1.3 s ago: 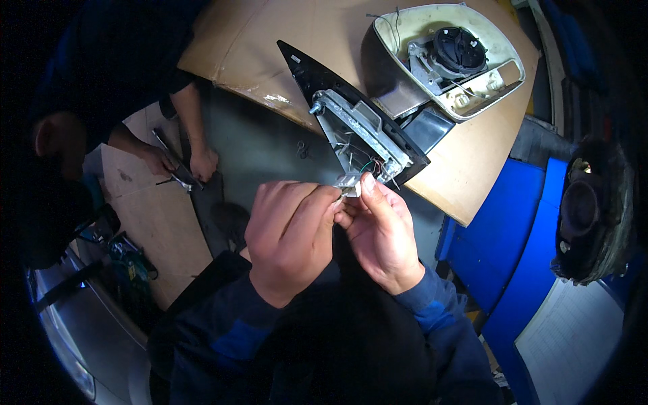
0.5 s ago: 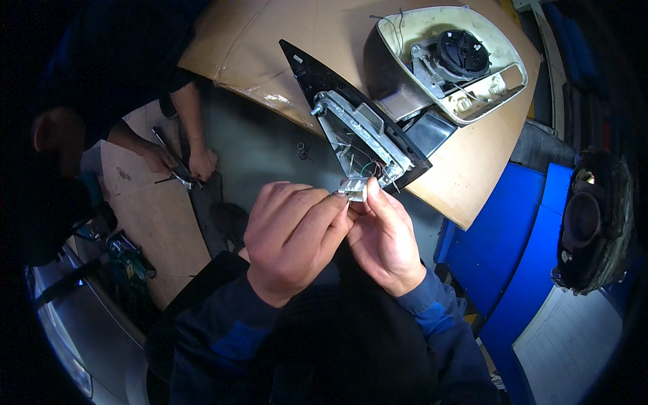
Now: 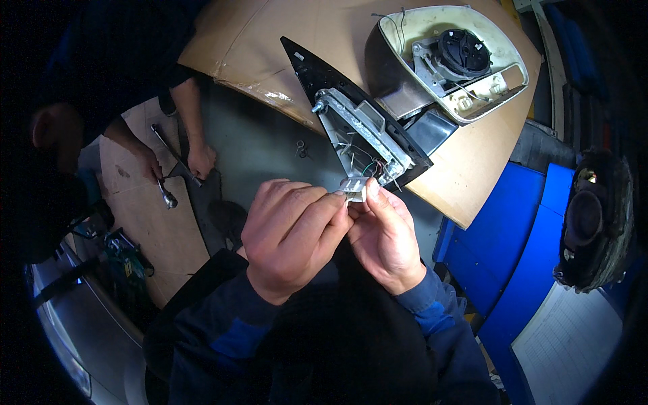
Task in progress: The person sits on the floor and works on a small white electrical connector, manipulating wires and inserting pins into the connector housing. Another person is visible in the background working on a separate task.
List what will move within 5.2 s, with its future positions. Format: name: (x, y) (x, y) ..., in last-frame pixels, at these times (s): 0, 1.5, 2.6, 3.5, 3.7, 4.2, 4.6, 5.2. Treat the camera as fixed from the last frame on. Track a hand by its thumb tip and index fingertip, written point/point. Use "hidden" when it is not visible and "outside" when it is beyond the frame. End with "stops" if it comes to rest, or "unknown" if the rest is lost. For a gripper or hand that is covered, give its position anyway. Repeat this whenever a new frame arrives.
small white electrical connector: (354, 189) (350, 194) (332, 170) (338, 172) (339, 174) (332, 168) stops
bunch of terminal removal keys on a ring: hidden hidden (291, 178) (297, 196) (298, 197) (292, 194) (289, 191) (287, 180)
left hand: (338, 203)/(336, 194) (334, 207)/(333, 191) (313, 176)/(318, 185) (320, 176)/(324, 183) (320, 178)/(324, 184) (312, 172)/(318, 181) (312, 174)/(316, 182) (314, 174)/(320, 178)
right hand: (374, 182)/(349, 185) (361, 190)/(344, 189) (358, 186)/(353, 166) (362, 185)/(359, 173) stops

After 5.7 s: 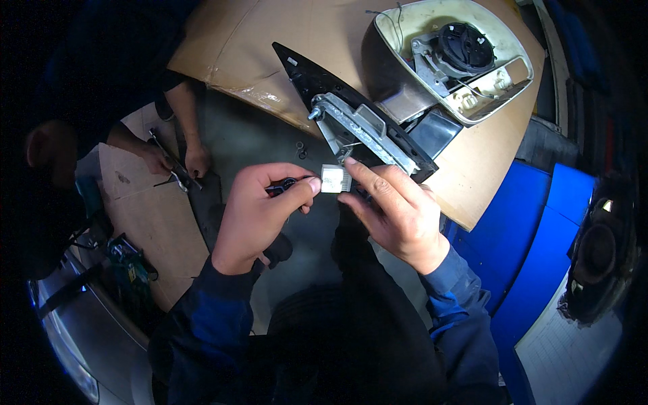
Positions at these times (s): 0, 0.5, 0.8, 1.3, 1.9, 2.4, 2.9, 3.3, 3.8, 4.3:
small white electrical connector: (335, 179) (348, 192) (349, 201) (354, 197) (363, 196) (336, 190) stops
bunch of terminal removal keys on a ring: (282, 186) (307, 223) (331, 212) (344, 211) (292, 257) (227, 34) (242, 33) stops
left hand: (315, 182)/(319, 185) (317, 210)/(316, 201) (330, 225)/(330, 214) (332, 217)/(334, 204) (304, 238)/(297, 228) (239, 27)/(240, 16) (214, 249)/(213, 229) (172, 391)/(153, 375) unknown
right hand: (353, 200)/(349, 163) (366, 208)/(334, 217) (372, 180)/(339, 203) (376, 177)/(337, 198) (380, 175)/(349, 205) (372, 195)/(326, 228) outside/(352, 395) unknown

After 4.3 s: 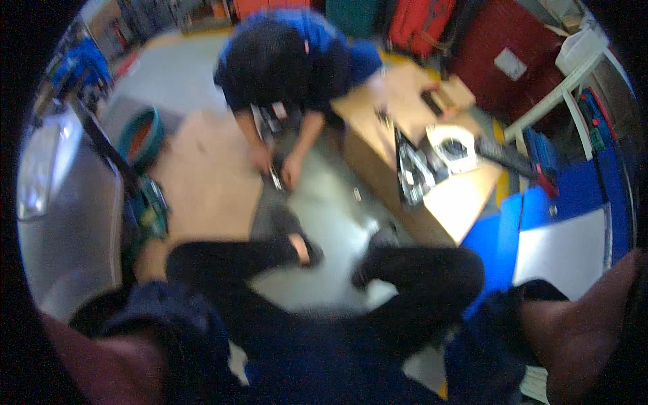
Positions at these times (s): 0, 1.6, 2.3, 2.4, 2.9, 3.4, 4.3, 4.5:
bunch of terminal removal keys on a ring: (384, 116) (384, 116) (377, 118) (378, 117) (378, 137) (388, 150) (403, 172) (403, 174)

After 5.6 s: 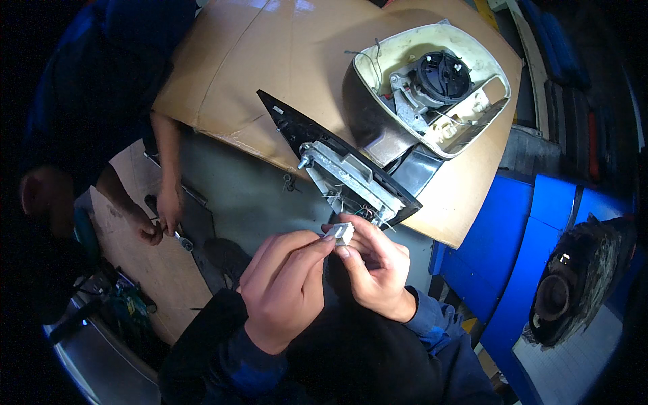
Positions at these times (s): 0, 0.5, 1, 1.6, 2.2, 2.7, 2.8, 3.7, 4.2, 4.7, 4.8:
small white electrical connector: (340, 234) (341, 234) (340, 234) (348, 236) (348, 241) (348, 240) (346, 240) (349, 240) (352, 241) (347, 240) (346, 240)
bunch of terminal removal keys on a ring: hidden hidden (310, 257) (342, 254) (343, 259) (344, 259) (340, 259) (342, 250) (345, 252) stops
left hand: (318, 249)/(326, 240) (322, 247)/(330, 238) (321, 249)/(319, 232) (332, 260)/(330, 248) (336, 267)/(338, 260) (340, 265)/(339, 256) (334, 260)/(334, 256) (332, 248)/(331, 243) (337, 251)/(337, 244) (332, 253)/(340, 246) (332, 255)/(337, 247)
right hand: (339, 247)/(343, 214) (336, 247)/(345, 213) (338, 248)/(343, 212) (350, 250)/(344, 216) (353, 252)/(346, 220) (349, 252)/(345, 222) (347, 253)/(344, 222) (351, 252)/(343, 226) (355, 254)/(345, 226) (347, 253)/(346, 222) (346, 254)/(344, 221)

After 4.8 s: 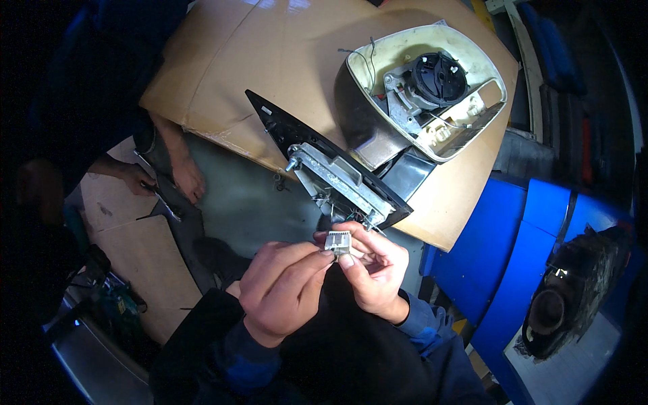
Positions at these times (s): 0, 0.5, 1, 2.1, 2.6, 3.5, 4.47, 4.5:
bunch of terminal removal keys on a ring: (333, 258) (326, 261) (318, 264) (331, 264) (332, 267) (329, 259) (327, 251) (327, 251)
right hand: (337, 256)/(335, 223) (343, 255)/(340, 226) (348, 252)/(338, 223) (345, 259)/(338, 224) (351, 255)/(340, 223) (343, 257)/(340, 222) (335, 259)/(343, 222) (335, 258)/(343, 222)

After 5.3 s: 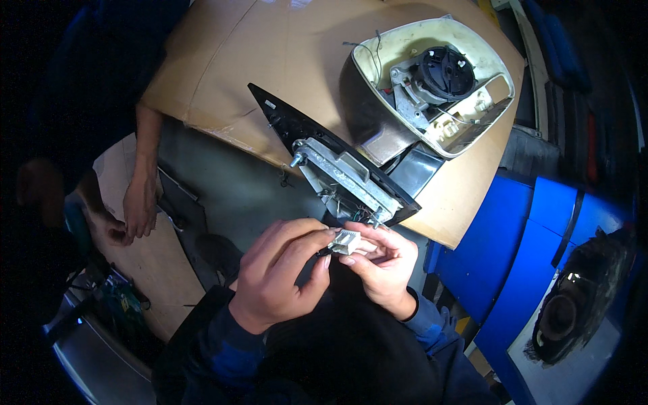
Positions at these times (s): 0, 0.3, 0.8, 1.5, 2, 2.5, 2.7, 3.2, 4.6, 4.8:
small white electrical connector: (345, 241) (346, 240) (350, 244) (331, 226) (324, 221) (329, 224) stops
bunch of terminal removal keys on a ring: (324, 252) (329, 251) (328, 249) (305, 250) (302, 250) (305, 253) (305, 253) (301, 254) (287, 258) (281, 264)
left hand: (323, 254)/(329, 237) (327, 250)/(325, 247) (331, 256)/(321, 254) (312, 227)/(298, 219) (304, 217)/(295, 221) (310, 223)/(300, 220) (311, 223)/(300, 221) (305, 224)/(299, 225) (301, 217)/(305, 223) (301, 220)/(302, 228)
right hand: (340, 257)/(347, 222) (342, 256)/(348, 222) (347, 250)/(348, 225) (335, 240)/(341, 222) (340, 236)/(342, 224) (345, 239)/(348, 231) (345, 240)/(350, 234) (343, 241)/(345, 232) (346, 236)/(346, 227) (350, 238)/(347, 227)

